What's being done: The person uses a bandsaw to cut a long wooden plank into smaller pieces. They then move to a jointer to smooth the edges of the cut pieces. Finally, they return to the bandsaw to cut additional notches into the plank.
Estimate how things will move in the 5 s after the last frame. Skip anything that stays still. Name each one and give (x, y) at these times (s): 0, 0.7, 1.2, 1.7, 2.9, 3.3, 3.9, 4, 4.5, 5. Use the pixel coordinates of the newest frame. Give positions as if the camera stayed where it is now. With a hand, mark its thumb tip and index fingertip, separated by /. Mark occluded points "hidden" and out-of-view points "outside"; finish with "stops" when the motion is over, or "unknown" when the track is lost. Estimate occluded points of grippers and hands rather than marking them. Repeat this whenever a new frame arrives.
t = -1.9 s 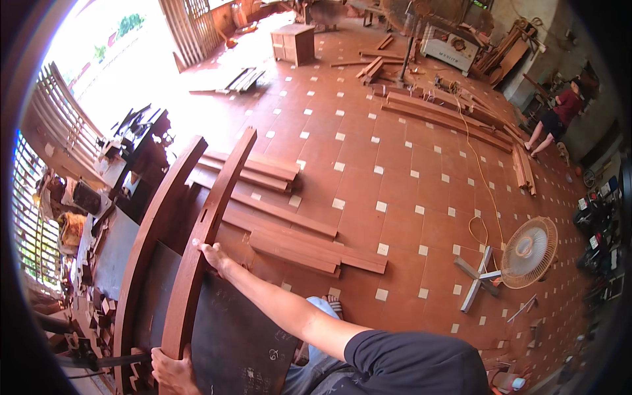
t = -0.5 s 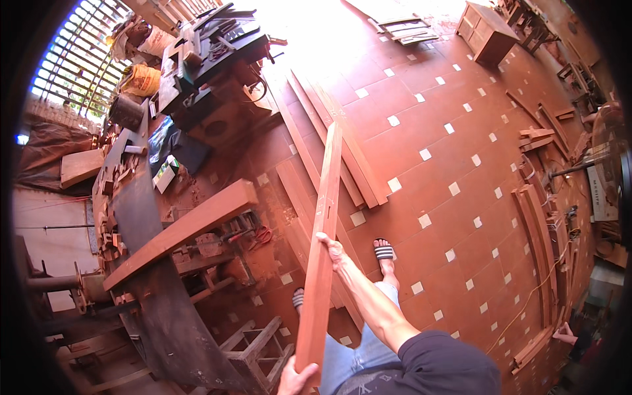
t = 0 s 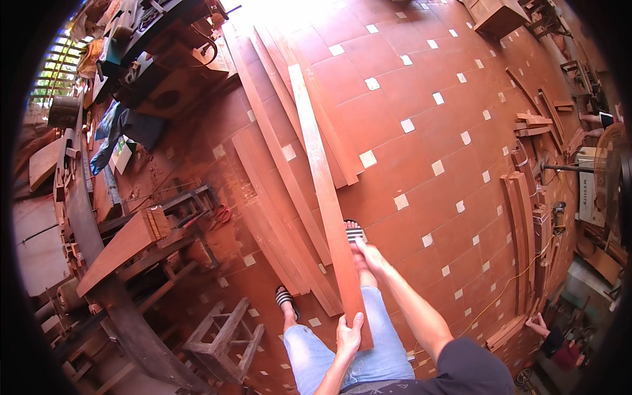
long reddish wooden plank: (329, 202) (345, 178) (369, 165) (301, 86) stops
long reddish wooden plank with slotted end: (123, 248) (123, 248) (123, 248) (123, 248) (123, 248) (107, 262) (138, 267) (157, 269) (203, 262) (201, 270)
left hand: (361, 312)/(353, 313) (361, 194)/(354, 202) (401, 219)/(385, 220) (339, 224)/(319, 226) (328, 281)/(321, 280) (276, 292)/(274, 289) (183, 296)/(200, 281) (171, 295)/(192, 276) (215, 264)/(225, 275) (196, 274)/(207, 273)
right hand: (357, 238)/(346, 250) (387, 299)/(399, 287) (409, 306)/(417, 294) (379, 210)/(386, 192) (346, 196)/(346, 192) (150, 231)/(137, 200) (299, 249)/(287, 211) (379, 249)/(370, 211) (445, 283)/(446, 263) (444, 310)/(435, 294)

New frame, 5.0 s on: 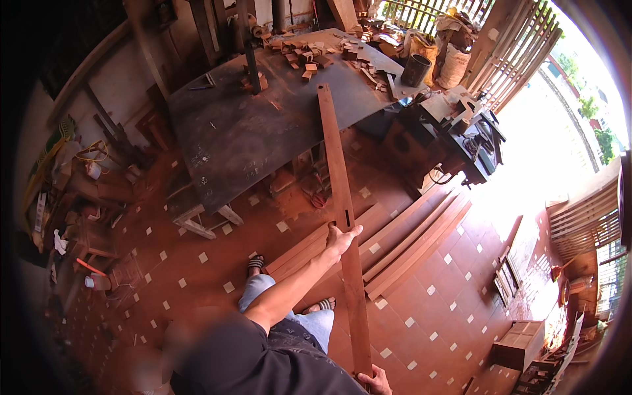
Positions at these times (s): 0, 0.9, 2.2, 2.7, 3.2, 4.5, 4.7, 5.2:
long reddish wooden plank with slotted end: (344, 219) (305, 183) (255, 162) (263, 165) (277, 169) (264, 145) (259, 138) (257, 140)
left hand: (361, 226)/(339, 222) (273, 288)/(273, 284) (149, 208)/(147, 184) (153, 176)/(151, 160) (187, 133)/(187, 118) (207, 111)/(214, 95) (203, 105)/(210, 90) (204, 92)/(205, 90)
right hand: (359, 373)/(360, 365) (259, 302)/(267, 307) (295, 154)/(317, 170) (278, 149)/(305, 149) (302, 165)/(321, 170) (237, 148)/(244, 143) (234, 146)/(239, 137) (232, 148)/(237, 139)

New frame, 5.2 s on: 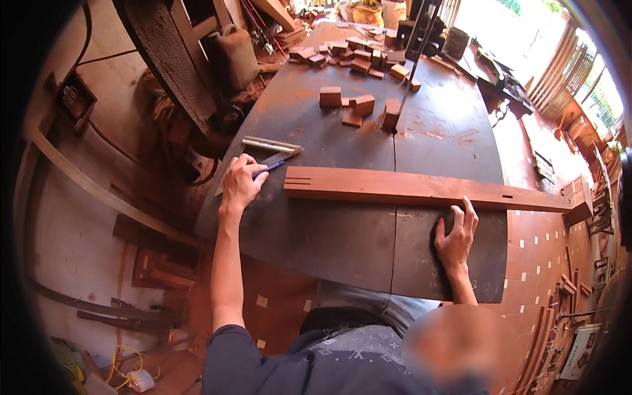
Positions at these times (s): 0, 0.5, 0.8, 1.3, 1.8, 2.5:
long reddish wooden plank with slotted end: (425, 190) (425, 190) (425, 190) (425, 190) (433, 199) (418, 210)
blue pen: (269, 169) (267, 165) (354, 215) (408, 246) (442, 245) (448, 210)
left hand: (265, 173)/(264, 168) (258, 172)/(256, 166) (342, 224)/(332, 223) (298, 214)/(316, 224) (301, 204)/(302, 175) (298, 202)/(304, 192)
right hand: (445, 222)/(454, 207) (444, 225)/(453, 211) (366, 244)/(361, 221) (401, 240)/(406, 233) (438, 235)/(441, 224) (428, 219)/(439, 195)

